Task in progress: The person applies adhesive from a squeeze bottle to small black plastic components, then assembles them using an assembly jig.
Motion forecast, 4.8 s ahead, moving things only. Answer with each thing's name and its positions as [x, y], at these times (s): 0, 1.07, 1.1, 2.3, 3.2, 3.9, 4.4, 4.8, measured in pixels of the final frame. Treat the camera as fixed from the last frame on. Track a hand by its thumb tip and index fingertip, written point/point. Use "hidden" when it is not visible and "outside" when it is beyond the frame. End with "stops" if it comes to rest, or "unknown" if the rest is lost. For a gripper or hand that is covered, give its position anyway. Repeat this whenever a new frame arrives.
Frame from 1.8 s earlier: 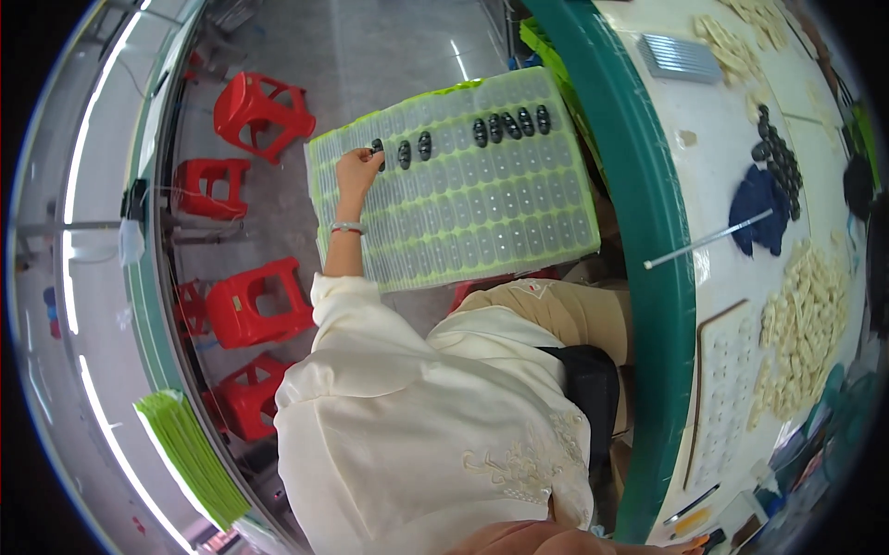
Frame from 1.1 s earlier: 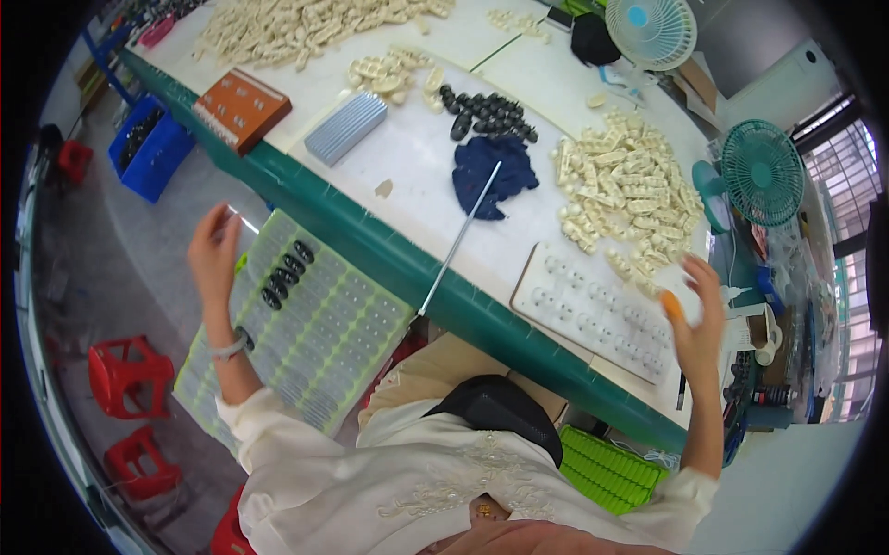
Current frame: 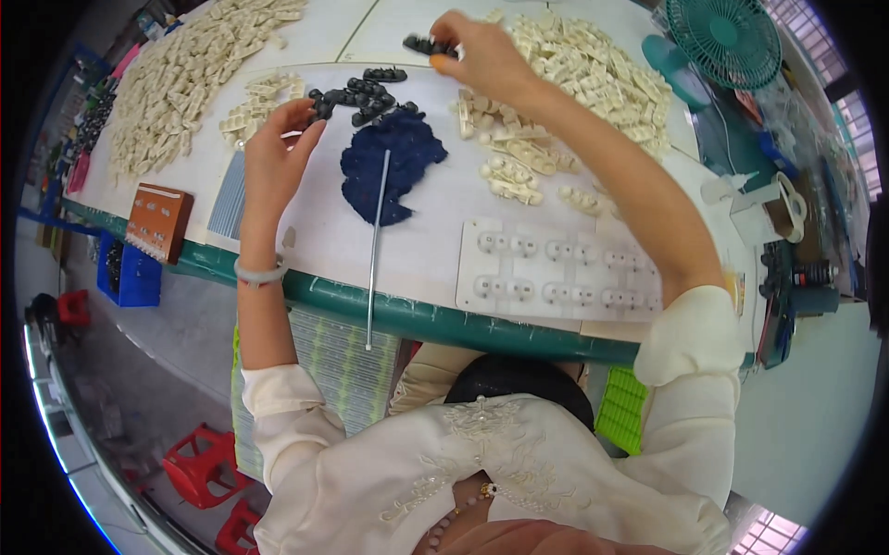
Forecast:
black oval plastic component: [431, 47] [506, 247] stops
black oval plastic component: [320, 108] [502, 291] stops
black oval plastic component: hidden hidden hidden [384, 80] [454, 63] [568, 254] stops
black oval plastic component: hidden hidden hidden [400, 75] hidden [567, 230] [618, 245] [618, 258]
black oval plastic component: hidden hidden hidden hidden [358, 95] [350, 96] [348, 100] [323, 74]
left hand: [332, 131]/[324, 106] [409, 257]/[403, 217] [387, 231]/[377, 194] [384, 121]/[377, 89] [357, 107]/[342, 104] [354, 110]/[334, 109] [342, 105]/[326, 99] [312, 84]/[309, 86]
right hand: [439, 68]/[442, 45] [538, 243]/[531, 203] [533, 226]/[525, 188] [396, 96]/[395, 76] [485, 76]/[490, 54] [593, 267]/[584, 241] [641, 262]/[639, 240] [632, 258]/[633, 228]

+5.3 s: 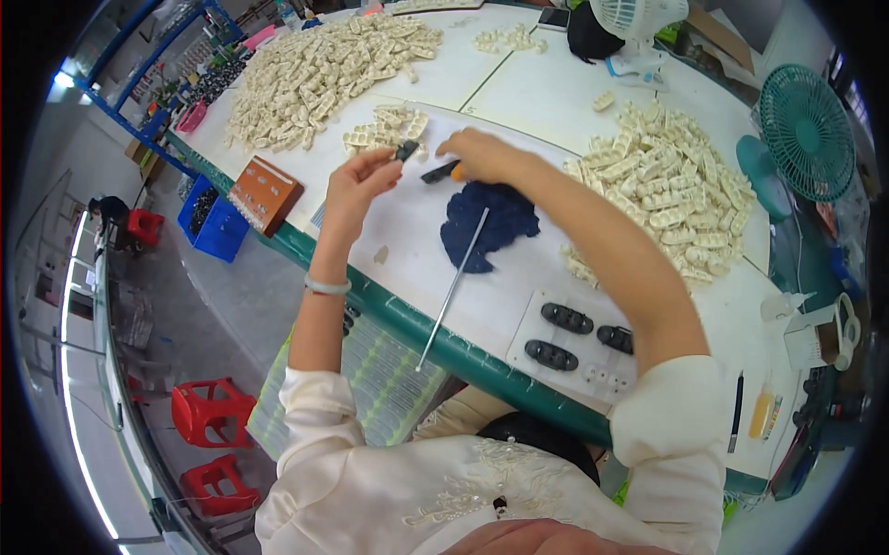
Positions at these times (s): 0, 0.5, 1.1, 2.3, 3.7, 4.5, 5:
black oval plastic component: [440, 172] [642, 169] [707, 372] hidden [702, 370] stops
black oval plastic component: hidden hidden [506, 167] [454, 183] [622, 378] [610, 377] [602, 372]
black oval plastic component: hidden hidden hidden [510, 146] [642, 204] [652, 391] [651, 390]
black oval plastic component: [404, 151] [439, 173] [458, 164] [413, 199] hidden hidden [589, 380]
left hand: [395, 163]/[392, 153] [465, 134]/[459, 155] [508, 183]/[486, 160] [474, 172]/[479, 178] [606, 389]/[618, 370] [597, 389]/[610, 369] [610, 404]/[619, 380]
right hand: [460, 172]/[443, 153] [673, 168]/[650, 154] [722, 384]/[713, 369] [524, 148]/[526, 139] [689, 214]/[682, 189] [657, 416]/[677, 389] [626, 461]/[666, 430]

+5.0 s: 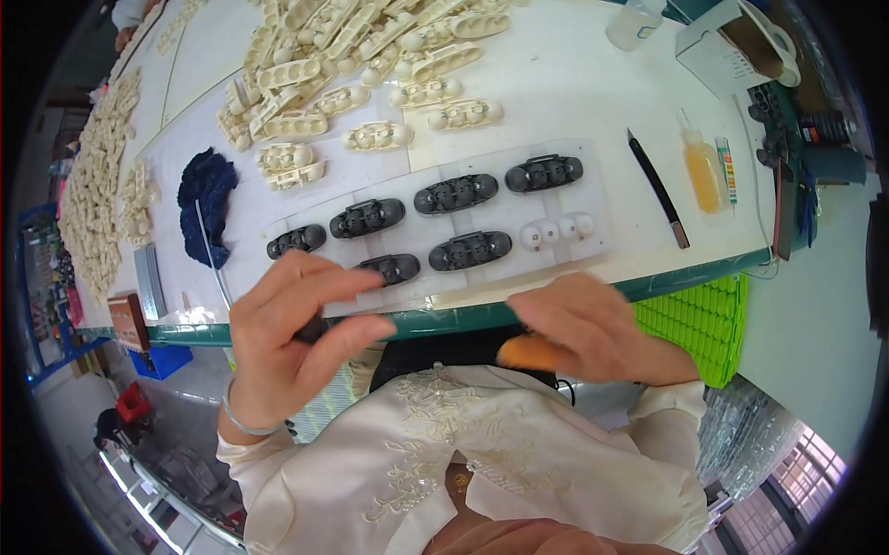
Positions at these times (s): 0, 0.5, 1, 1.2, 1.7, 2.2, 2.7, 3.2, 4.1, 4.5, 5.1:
black oval plastic component: [311, 330] [509, 324] [563, 230] stops
bunch of black plastic parts: [771, 128] [771, 128] [771, 128] [771, 128] [771, 128] [771, 128] [751, 96] [737, 65] [771, 100] [782, 88] hidden
left hand: [383, 327]/[370, 292] [455, 369]/[443, 321] [352, 313]/[306, 275] [348, 316]/[306, 283] [268, 316]/[227, 309] [248, 305]/[211, 293] [269, 299]/[214, 283] [275, 303]/[215, 285] [248, 312]/[215, 287] [262, 308]/[225, 282] [203, 298]/[183, 285]
right hand: [504, 356]/[517, 304] [530, 338]/[536, 299] [598, 244]/[587, 205] [603, 241]/[593, 202] [754, 216]/[767, 194] [769, 198]/[797, 185] [745, 119]/[769, 100] [735, 48]/[750, 38] [767, 110]/[792, 111] [783, 106]/[798, 109] [777, 161]/[776, 133]

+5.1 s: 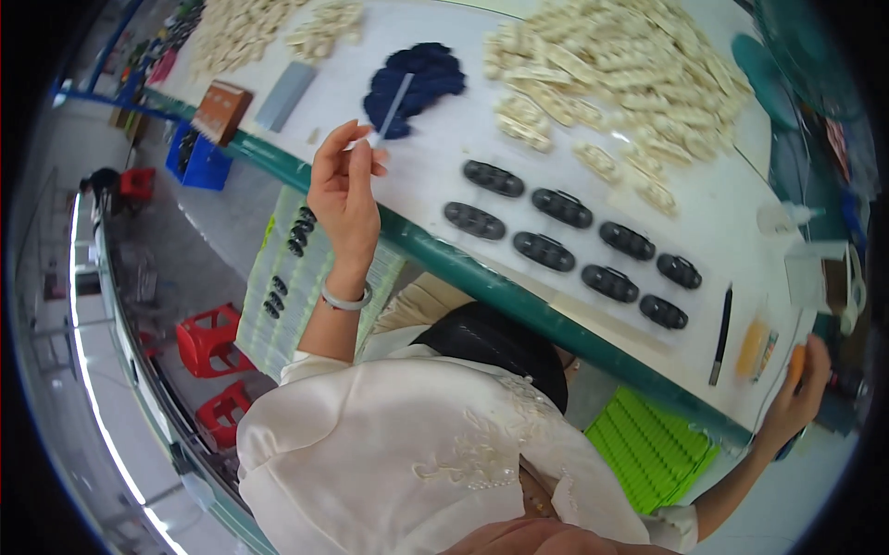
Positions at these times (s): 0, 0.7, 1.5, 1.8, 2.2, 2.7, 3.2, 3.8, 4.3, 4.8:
clear needle-tip glue bottle: [779, 218] [779, 218] [778, 215] [799, 227] [788, 266] [792, 286] [769, 320] [760, 323] [648, 198] [540, 152]
left hand: [360, 149]/[348, 123] [353, 159]/[347, 136] [453, 236]/[402, 121] [445, 232]/[396, 122] [461, 222]/[416, 122] [607, 258]/[635, 215] [614, 254]/[631, 223] [505, 193]/[509, 149] [433, 226]/[386, 167] [434, 222]/[403, 175]
right hand: [799, 357]/[810, 339] [758, 328]/[771, 312] [763, 224]/[779, 209] [800, 237]/[804, 203] [810, 323]/[795, 261] [804, 339]/[801, 290] [779, 358]/[773, 314] [779, 369]/[769, 312] [691, 209]/[677, 176] [578, 173]/[599, 140]

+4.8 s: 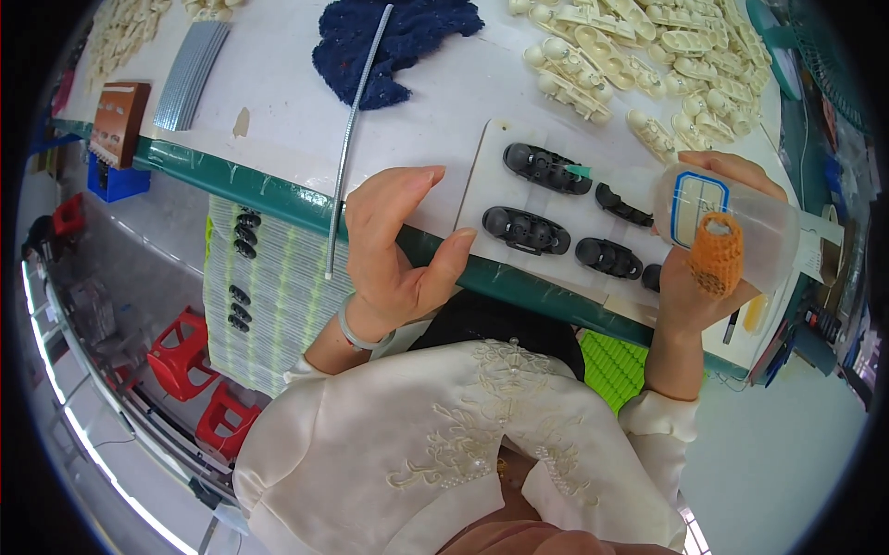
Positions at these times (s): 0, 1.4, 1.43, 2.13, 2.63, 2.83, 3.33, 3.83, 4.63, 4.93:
clear needle-tip glue bottle: [720, 222] [719, 244] [718, 244] [744, 287] [744, 281] [754, 308] [744, 289] [760, 316] [759, 316] [771, 338]
left hand: [464, 229]/[422, 175] [460, 225]/[433, 184] [460, 226]/[433, 185] [447, 219]/[425, 180] [444, 219]/[421, 180] [439, 219]/[416, 180] unknown
right hand: [696, 202]/[722, 164] [697, 237]/[722, 192] [695, 237]/[721, 193] [750, 291]/[748, 244] [727, 260]/[742, 240] [758, 302]/[759, 263] [734, 267]/[748, 249] [765, 313]/[766, 279] [766, 313]/[764, 282] [776, 334]/[776, 305]

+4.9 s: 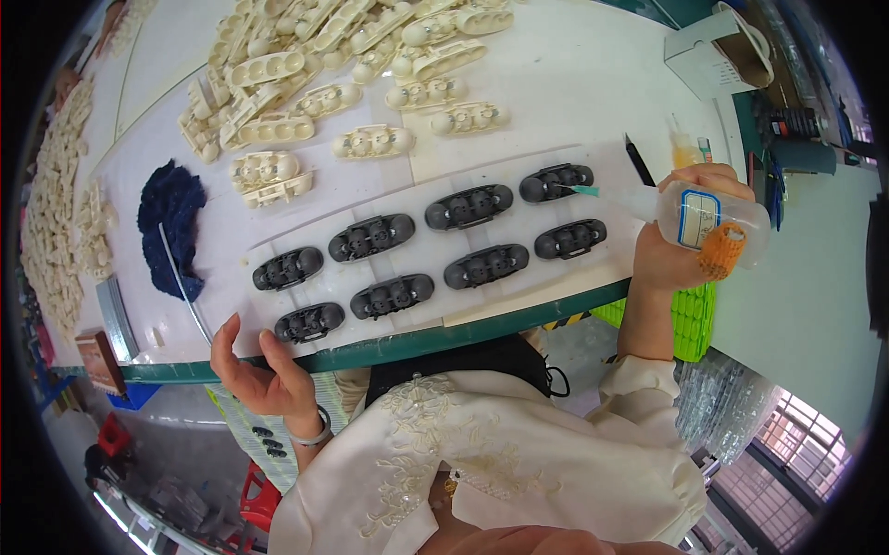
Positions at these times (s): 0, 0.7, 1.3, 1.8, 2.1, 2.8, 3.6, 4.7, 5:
clear needle-tip glue bottle: [706, 222] [712, 216] [722, 233] [461, 372] [439, 357] [478, 342] [556, 325] [605, 311] [649, 296]
left hand: [259, 336]/[224, 327] [249, 356]/[217, 328] [257, 363]/[226, 335] [304, 350]/[244, 336] [323, 340]/[253, 320] [326, 331]/[255, 302] [325, 337]/[240, 321] [319, 338]/[234, 321] [311, 337]/[226, 323]
right hand: [705, 217]/[692, 172] [721, 217]/[707, 175] [753, 261]/[729, 195] [426, 371]/[435, 324] [414, 356]/[415, 316] [422, 308]/[455, 298] [500, 324]/[543, 281] [552, 282]/[595, 261] [623, 283]/[648, 242]

